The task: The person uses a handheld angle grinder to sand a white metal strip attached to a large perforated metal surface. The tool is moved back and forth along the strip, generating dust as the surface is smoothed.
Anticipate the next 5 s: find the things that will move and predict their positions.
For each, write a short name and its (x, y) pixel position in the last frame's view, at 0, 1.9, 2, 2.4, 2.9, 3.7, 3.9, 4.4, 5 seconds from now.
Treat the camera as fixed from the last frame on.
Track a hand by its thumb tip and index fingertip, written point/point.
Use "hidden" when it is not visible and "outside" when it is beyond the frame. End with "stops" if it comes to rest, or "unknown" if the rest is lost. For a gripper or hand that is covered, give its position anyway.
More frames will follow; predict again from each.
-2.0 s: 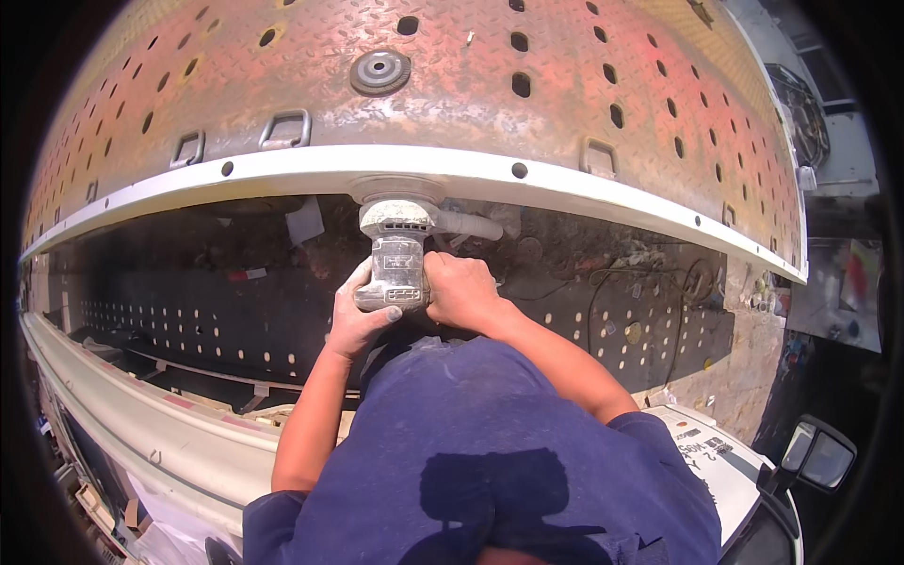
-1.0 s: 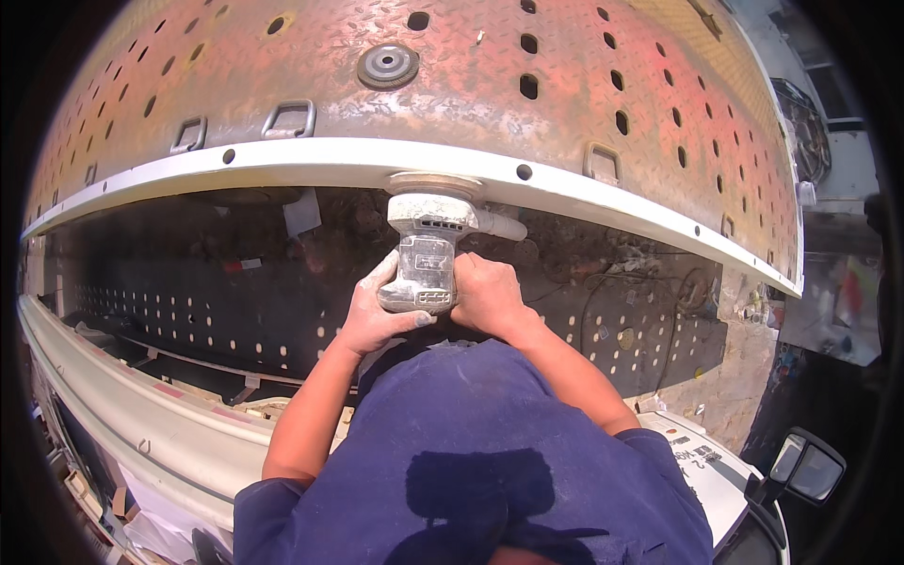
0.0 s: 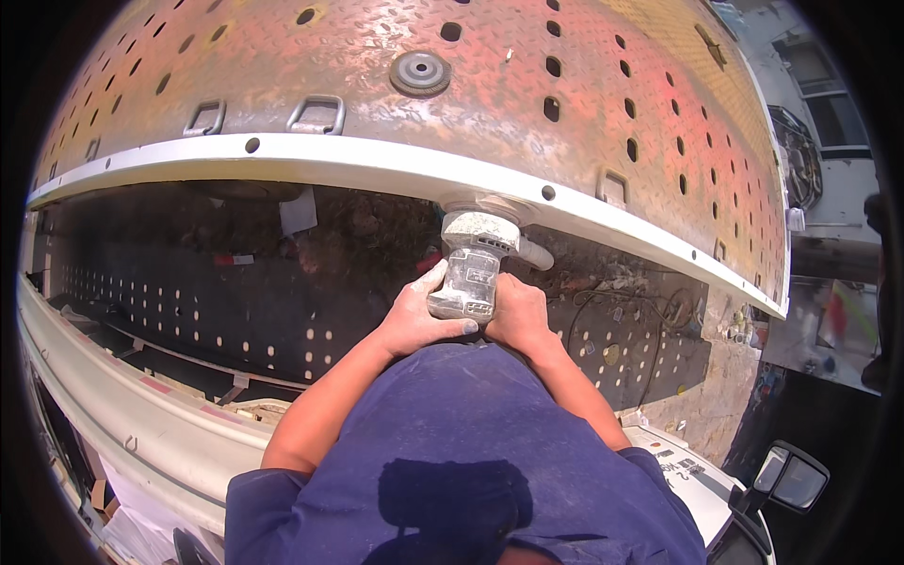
dusty gray handheld power sander: (475, 263) (316, 237) (318, 236) (371, 240) (351, 239) (283, 231) (326, 236) (288, 228) (227, 217)
left hand: (474, 325)/(467, 269) (283, 288)/(300, 248) (286, 288)/(302, 247) (338, 295)/(352, 245) (322, 298)/(334, 241) (249, 289)/(273, 234) (300, 300)/(304, 236) (261, 292)/(268, 232) (193, 275)/(216, 225)
right hand: (488, 307)/(492, 290) (346, 299)/(351, 265) (349, 299)/(354, 264) (395, 304)/(401, 273) (381, 303)/(382, 267) (310, 292)/(314, 264) (350, 295)/(353, 272) (313, 292)/(315, 266) (244, 292)/(255, 255)

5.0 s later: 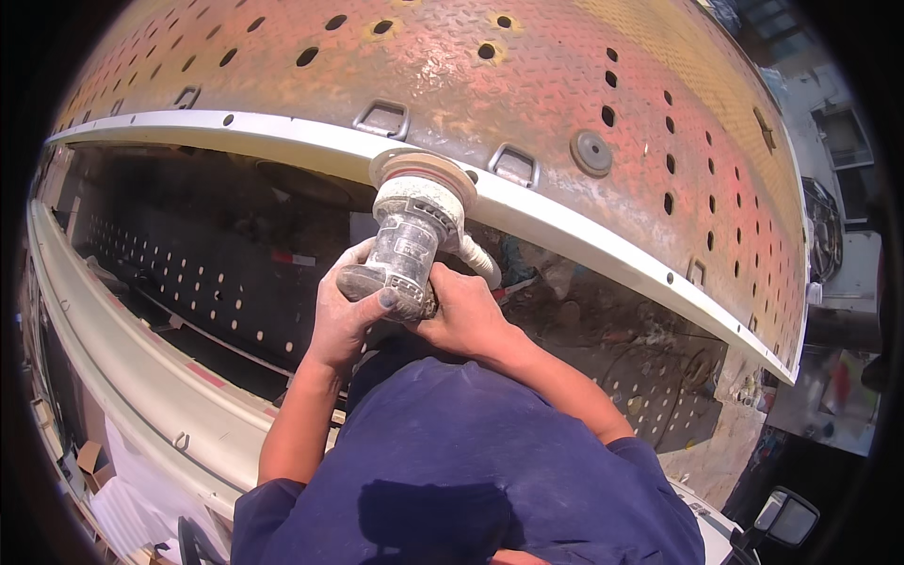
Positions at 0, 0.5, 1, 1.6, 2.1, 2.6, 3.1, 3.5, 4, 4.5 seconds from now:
dusty gray handheld power sander: (410, 237) (529, 282) (468, 273) (411, 256) (371, 239) (442, 265) (495, 289) (520, 300) (459, 282) (376, 251)
left hand: (397, 295)/(389, 240) (530, 356)/(496, 275) (452, 331)/(447, 264) (392, 309)/(395, 255) (343, 267)/(365, 237) (434, 279)/(443, 278) (500, 298)/(498, 296) (527, 308)/(522, 306) (459, 287)/(457, 281) (373, 255)/(383, 252)
right hand: (405, 314)/(420, 280) (498, 348)/(503, 315) (472, 324)/(480, 307) (429, 308)/(436, 288) (395, 292)/(401, 272) (450, 319)/(463, 298) (502, 338)/(516, 318) (516, 345)/(535, 330) (465, 331)/(477, 313) (397, 308)/(407, 290)

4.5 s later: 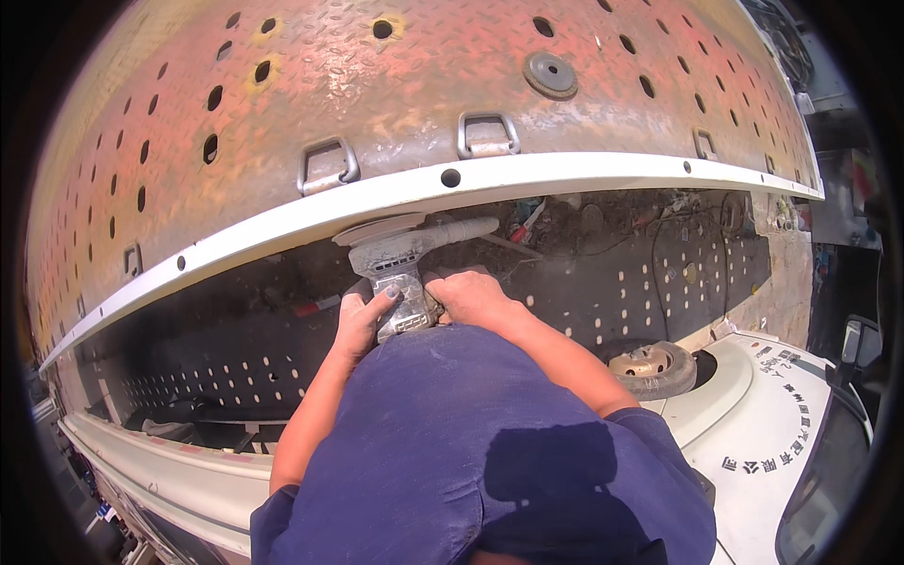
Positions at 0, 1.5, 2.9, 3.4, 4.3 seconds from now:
dusty gray handheld power sander: (394, 280) (458, 253) (506, 257) (395, 277) (418, 273)
left hand: (394, 289)/(401, 277) (470, 270)/(457, 242) (507, 277)/(508, 252) (382, 288)/(395, 275) (404, 281)/(416, 273)
right hand: (443, 317)/(442, 296) (490, 277)/(482, 252) (539, 296)/(541, 282) (446, 314)/(439, 294) (463, 317)/(456, 294)

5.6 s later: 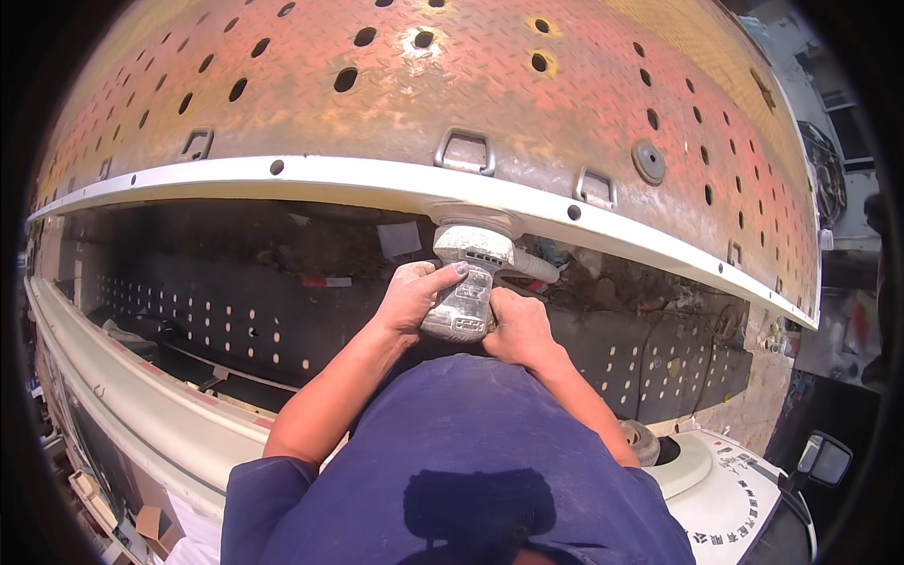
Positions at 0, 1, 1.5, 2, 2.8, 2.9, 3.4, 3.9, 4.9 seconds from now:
dusty gray handheld power sander: (466, 278) (384, 263) (396, 263) (494, 283) (404, 271) (380, 268) (397, 267) (489, 269) (486, 282)
left hand: (460, 270)/(466, 278) (372, 253)/(380, 263) (382, 256)/(372, 274) (495, 271)/(496, 285) (398, 255)/(407, 264) (370, 255)/(376, 273) (392, 264)/(395, 259) (487, 289)/(482, 253) (491, 288)/(490, 277)
right hand: (488, 324)/(491, 306) (421, 318)/(420, 293) (427, 316)/(429, 294) (507, 334)/(517, 311) (434, 321)/(437, 301) (414, 318)/(416, 297) (427, 314)/(429, 294) (498, 305)/(502, 281) (511, 326)/(514, 307)

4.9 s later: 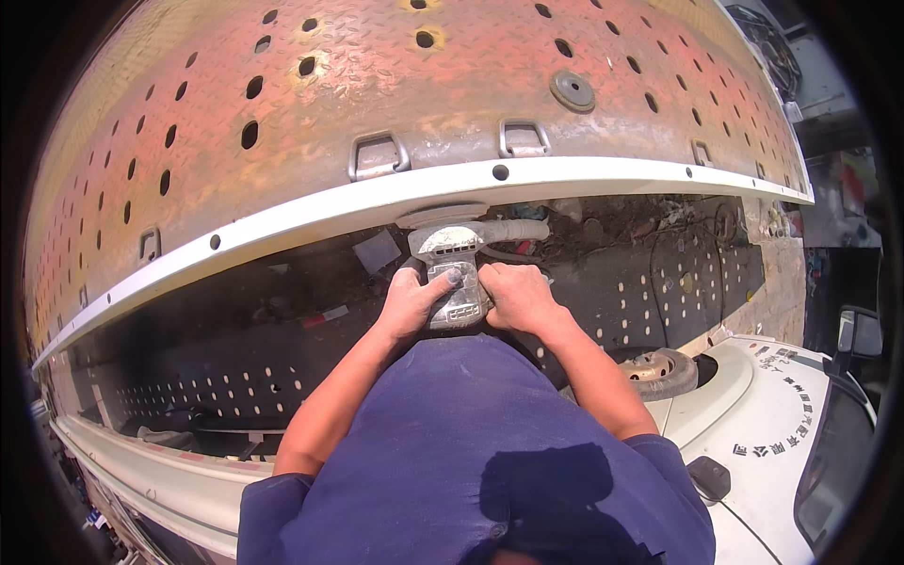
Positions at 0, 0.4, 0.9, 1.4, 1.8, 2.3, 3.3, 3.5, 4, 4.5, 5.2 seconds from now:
dusty gray handheld power sander: (452, 270) (497, 261) (344, 290) (421, 274) (513, 259) (524, 255) (507, 258) (474, 265) (553, 249) (520, 256) (529, 253)
left hand: (456, 275)/(454, 263) (497, 265)/(491, 252) (335, 289)/(343, 283) (417, 271)/(421, 266) (517, 254)/(514, 249) (526, 249)/(523, 245) (515, 252)/(510, 250) (478, 258)/(477, 254) (553, 242)/(548, 241) (525, 249)/(521, 252) (535, 249)/(530, 250)
right hand: (494, 303)/(490, 284) (532, 298)/(532, 280) (404, 318)/(394, 300) (474, 307)/(465, 288) (551, 291)/(544, 271) (558, 288)/(552, 273) (554, 290)/(548, 270) (526, 296)/(518, 277) (587, 287)/(580, 268) (563, 292)/(555, 272) (569, 288)/(562, 268)

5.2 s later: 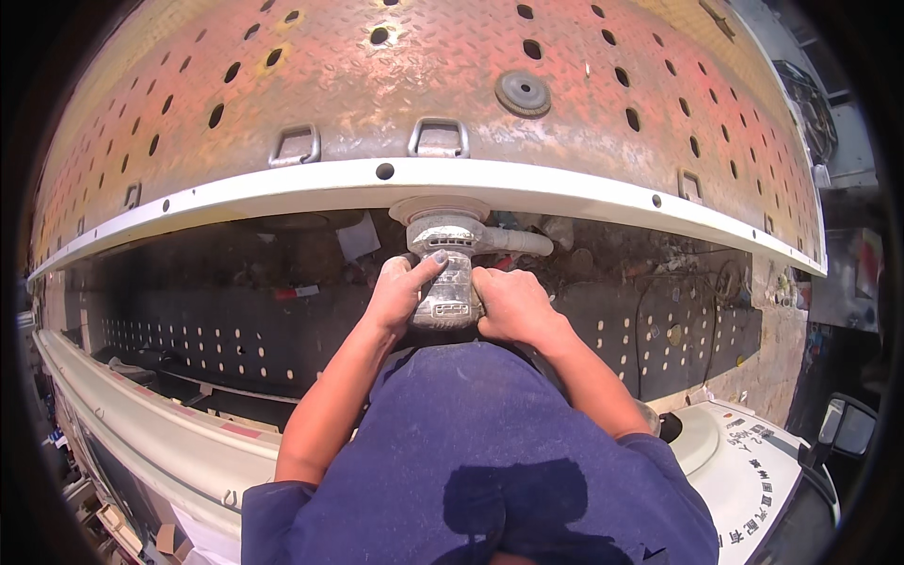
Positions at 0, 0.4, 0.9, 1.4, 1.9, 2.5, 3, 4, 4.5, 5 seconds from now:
dusty gray handheld power sander: (445, 264) (411, 263) (339, 263) (263, 266) (258, 269) (308, 267) (267, 266) (256, 268) (290, 266) (235, 269)
left hand: (443, 260)/(448, 261) (405, 254)/(413, 256) (324, 255)/(338, 257) (243, 260)/(256, 255) (214, 308)/(248, 266) (287, 319)/(290, 269) (248, 314)/(257, 265) (236, 310)/(249, 266) (272, 315)/(278, 264) (214, 303)/(230, 269)
right hand: (488, 310)/(485, 287) (458, 309)/(455, 285) (381, 313)/(380, 287) (294, 309)/(301, 295) (293, 307)/(294, 293) (338, 313)/(341, 296) (295, 312)/(295, 295) (283, 316)/(285, 297) (317, 319)/(316, 299) (267, 312)/(268, 297)

